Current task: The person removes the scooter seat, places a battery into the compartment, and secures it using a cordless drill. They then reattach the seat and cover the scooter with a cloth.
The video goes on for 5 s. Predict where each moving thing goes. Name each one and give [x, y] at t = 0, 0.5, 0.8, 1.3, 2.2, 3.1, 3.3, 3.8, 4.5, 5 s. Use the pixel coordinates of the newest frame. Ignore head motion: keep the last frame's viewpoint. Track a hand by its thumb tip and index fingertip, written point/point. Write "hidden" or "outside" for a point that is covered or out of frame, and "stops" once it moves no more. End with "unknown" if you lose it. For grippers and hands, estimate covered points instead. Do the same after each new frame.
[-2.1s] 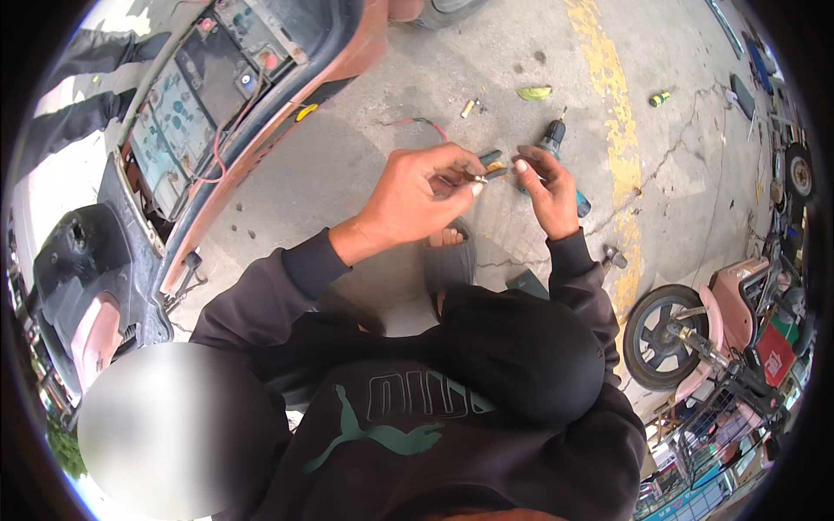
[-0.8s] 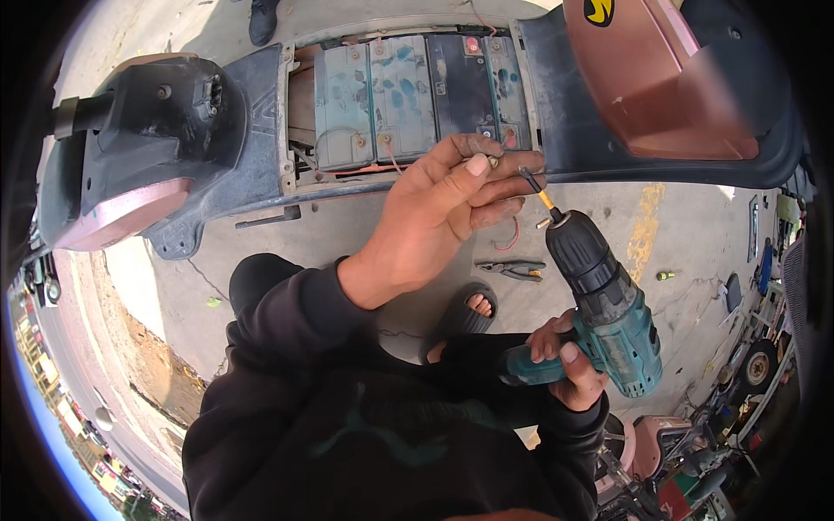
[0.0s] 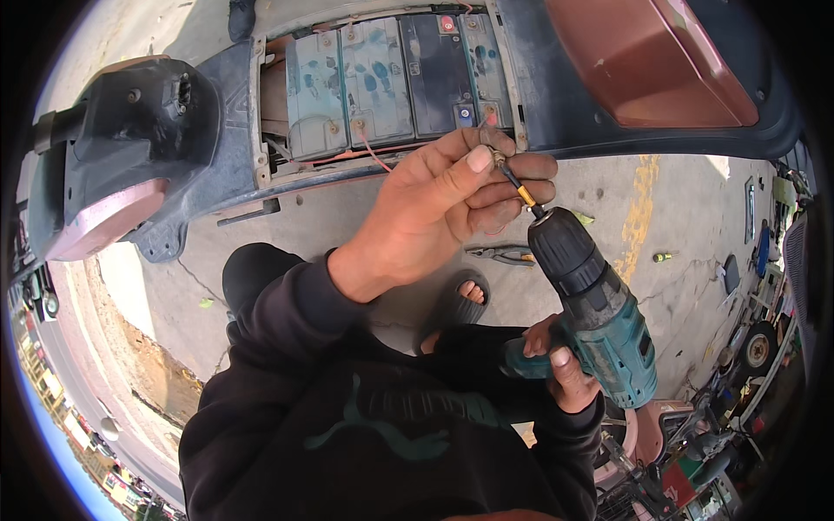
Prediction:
teal cordless drill: [602, 323] [625, 319] [652, 306] [624, 298] [606, 269] [591, 267] [597, 245] [597, 116] [579, 95] [541, 66]
small metal terminal screw: [496, 155] [529, 170] [613, 163] [526, 156] [503, 141] [493, 150] [488, 134] [480, 113] [475, 111] hidden
red wire with ring terminal: [378, 159] [378, 159] [362, 147] [462, 166] [470, 141] [378, 149] [371, 144] [374, 149] [378, 148] [382, 150]
left hand: [477, 144]/[513, 140] [519, 168]/[554, 167] [489, 173]/[483, 152] [491, 174]/[483, 159] [495, 147]/[485, 138] [488, 158]/[483, 144] [477, 150]/[477, 134] [474, 136]/[477, 125] [474, 142]/[469, 132] [458, 166]/[457, 134]
right hand: [554, 352]/[551, 319] [576, 344]/[568, 307] [616, 337]/[600, 301] [585, 321]/[575, 286] [562, 286]/[568, 260] [550, 280]/[557, 257] [550, 263]/[559, 242] [562, 166]/[569, 150] [542, 152]/[553, 133] [522, 138]/[531, 123]

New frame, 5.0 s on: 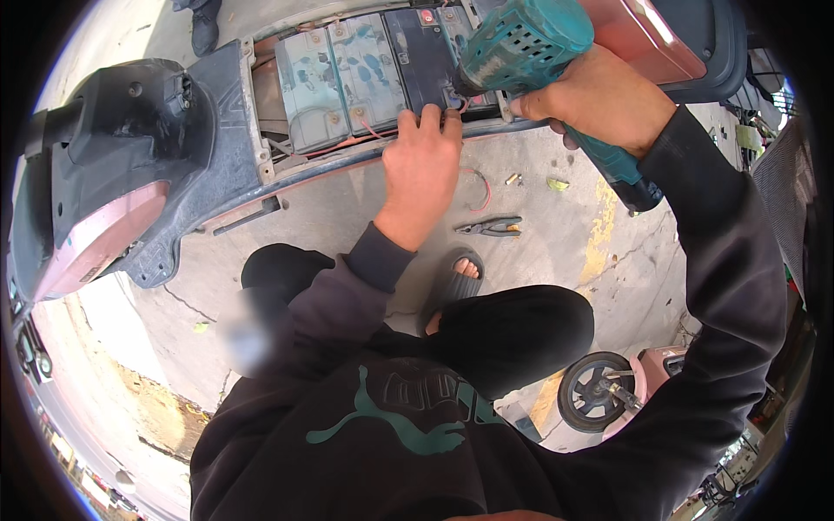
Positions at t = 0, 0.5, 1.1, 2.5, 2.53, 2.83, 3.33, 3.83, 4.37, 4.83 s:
teal cordless drill: [528, 49] [526, 59] [523, 55] [508, 92] [502, 94] [522, 106] [567, 261] [539, 280] [625, 269] [637, 249]
small metal terminal screw: [519, 182] [519, 182] [519, 182] [519, 182] [519, 182] [519, 182] [519, 182] [530, 185] [561, 194] [482, 112]
red wire with ring terminal: [382, 135] [382, 134] [378, 133] [373, 140] [369, 142] [370, 128] [400, 130] stops
left hand: [452, 145]/[449, 115] [451, 143]/[451, 119] [452, 142]/[446, 120] [453, 143]/[443, 124] [455, 143]/[446, 124] [445, 139]/[436, 117] [508, 187]/[508, 177] [519, 179]/[520, 174] [557, 204]/[560, 189] [465, 109]/[482, 89]
right hand: [521, 108]/[524, 96] [524, 108]/[530, 99] [533, 105]/[538, 101] [539, 112]/[542, 93] [545, 118]/[547, 98] [601, 125]/[597, 96] [554, 279]/[561, 271] [534, 288]/[543, 291] [595, 282]/[595, 264] [590, 279]/[579, 231]

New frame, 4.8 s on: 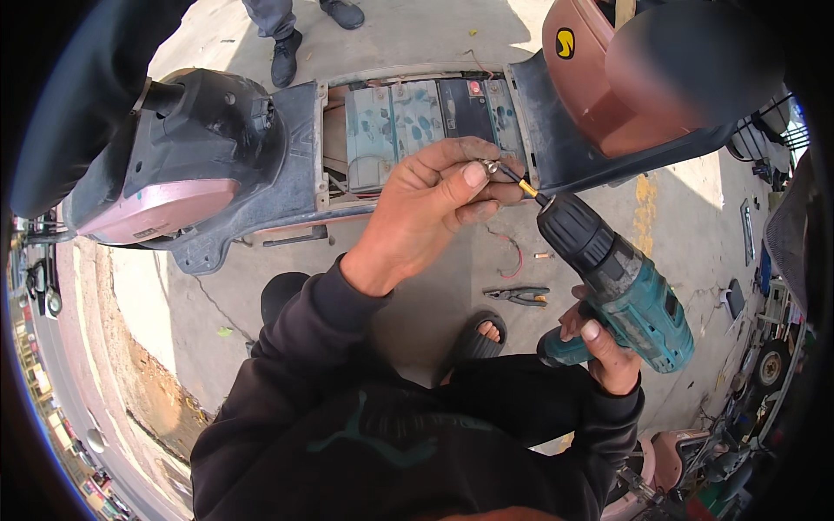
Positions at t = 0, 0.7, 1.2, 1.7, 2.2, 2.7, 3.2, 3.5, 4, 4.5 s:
teal cordless drill: [635, 300] [601, 280] [610, 257] [597, 233] [552, 183] [545, 171] [456, 35] [492, 27] [499, 25] [512, 28]
small metal terminal screw: [491, 167] [478, 164] [489, 157] [492, 124] [470, 101] [472, 101] hidden hidden hidden hidden
red wire with ring terminal: [477, 61] [477, 61] [473, 54] [478, 71] [477, 76] [477, 74] [427, 79] [460, 81] [471, 76] [477, 74]
left hand: [476, 163]/[494, 149] [481, 165]/[490, 152] [480, 37]/[462, 32] [473, 69]/[466, 71] [479, 88]/[470, 89] [479, 87]/[469, 88] [426, 79]/[425, 75] [468, 73]/[463, 80] [473, 65]/[475, 73] [478, 69]/[476, 76]
right hand: [585, 325]/[583, 284] [556, 298]/[553, 272] [577, 288]/[561, 262] [559, 245]/[551, 229] [516, 191]/[517, 188] [511, 183]/[513, 175] [441, 80]/[471, 70] [478, 61]/[499, 61] [484, 53]/[503, 63] [484, 58]/[514, 53]

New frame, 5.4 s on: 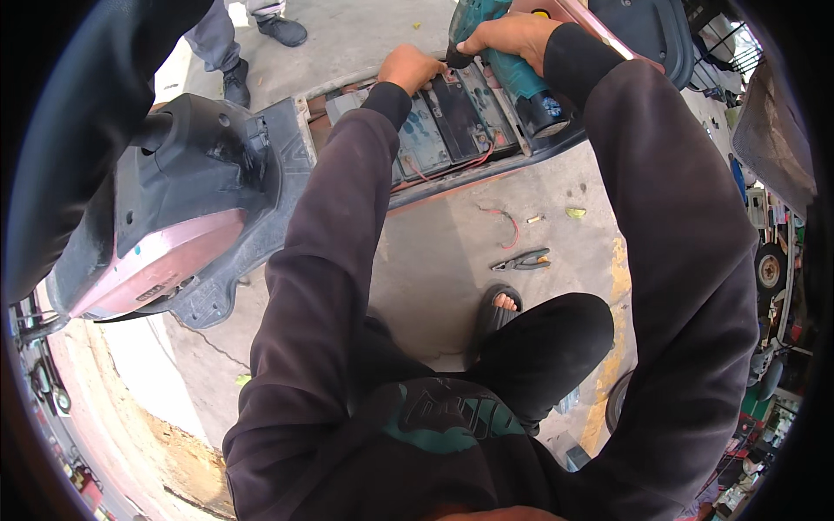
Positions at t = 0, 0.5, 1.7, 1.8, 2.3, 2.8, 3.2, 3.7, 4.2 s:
teal cordless drill: [477, 23] [494, 54] [496, 60] [496, 60] [502, 60] [441, 32] [422, 18] [447, 208] outside
left hand: [442, 69]/[430, 73] [441, 64]/[430, 60] [438, 64]/[434, 58] [438, 65]/[434, 58] [447, 66]/[443, 58] [425, 72]/[418, 70] [427, 82]/[414, 78] [408, 165]/[470, 174] outside/[420, 503]
right hand: [457, 45]/[468, 54] [464, 48]/[493, 45] [473, 65]/[482, 52] [473, 67]/[481, 52] [475, 70]/[488, 58] [454, 74]/[477, 59] [446, 58]/[462, 44] [466, 269]/[483, 212] unknown

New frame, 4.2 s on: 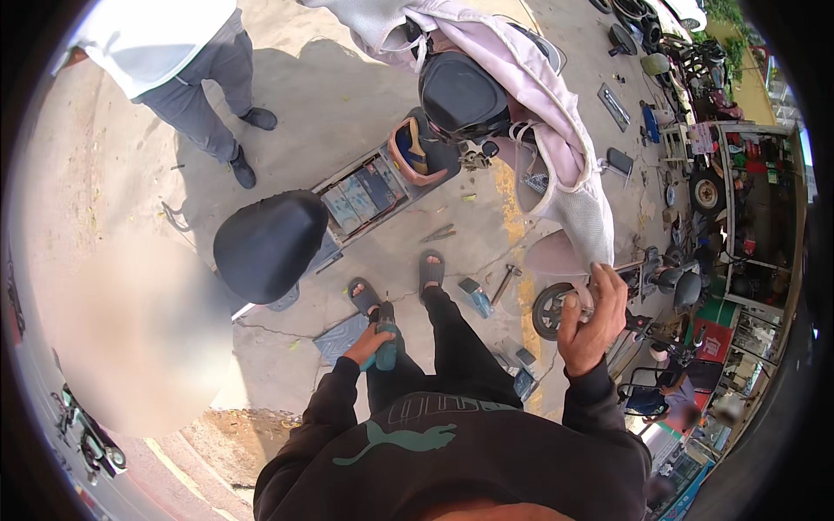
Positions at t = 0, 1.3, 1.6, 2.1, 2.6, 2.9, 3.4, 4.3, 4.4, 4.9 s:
teal cordless drill: [384, 337] [326, 390] [338, 367] [349, 369] [379, 400] [430, 435] [433, 444] [385, 342] [382, 332] [369, 313]
pale pink scooter windshield cloth with mitts: [554, 137] [537, 148] [539, 146] [548, 124] [518, 36] [500, 8] [502, 32] [531, 118] [532, 122] [548, 155]
left hand: [390, 334]/[389, 330] [328, 380]/[321, 381] [342, 360]/[333, 360] [355, 360]/[341, 363] [384, 396]/[367, 398] [427, 430]/[429, 432] [429, 441]/[430, 441] [396, 330]/[372, 325] [395, 322]/[369, 318] [383, 310]/[358, 302]
right hand: [570, 291]/[597, 266] [577, 252]/[591, 235] [578, 258]/[588, 247] [599, 245]/[573, 255] [603, 204]/[584, 221] [582, 186]/[585, 199] [569, 196]/[583, 217] [600, 238]/[575, 262] [599, 245]/[576, 266] [583, 275]/[591, 266]

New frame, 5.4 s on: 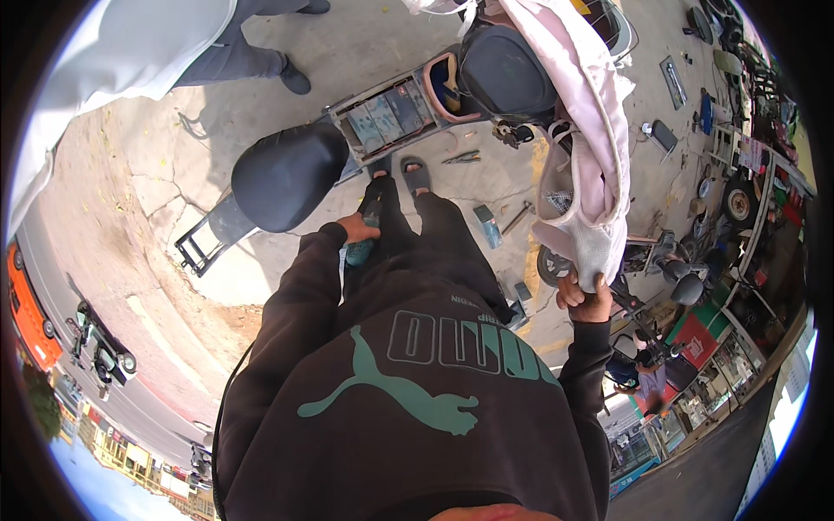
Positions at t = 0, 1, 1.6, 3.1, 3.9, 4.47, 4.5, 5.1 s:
teal cordless drill: [364, 236] [368, 241] [373, 245] [388, 244] [386, 244] [393, 246] stops
pale pink scooter windshield cloth with mitts: [593, 137] [590, 132] [587, 134] [587, 119] [590, 132] [591, 125] stops
left hand: [377, 236]/[360, 224] [380, 238]/[369, 235] [387, 240]/[374, 237] [403, 237]/[384, 234] [401, 239]/[383, 238] [407, 242]/[392, 239] [407, 242]/[393, 239] [404, 245]/[385, 242]
right hand: [605, 276]/[574, 279] [601, 273]/[574, 273] [577, 269]/[591, 260] [576, 267]/[595, 252] [592, 275]/[574, 277] [572, 266]/[601, 243] stops

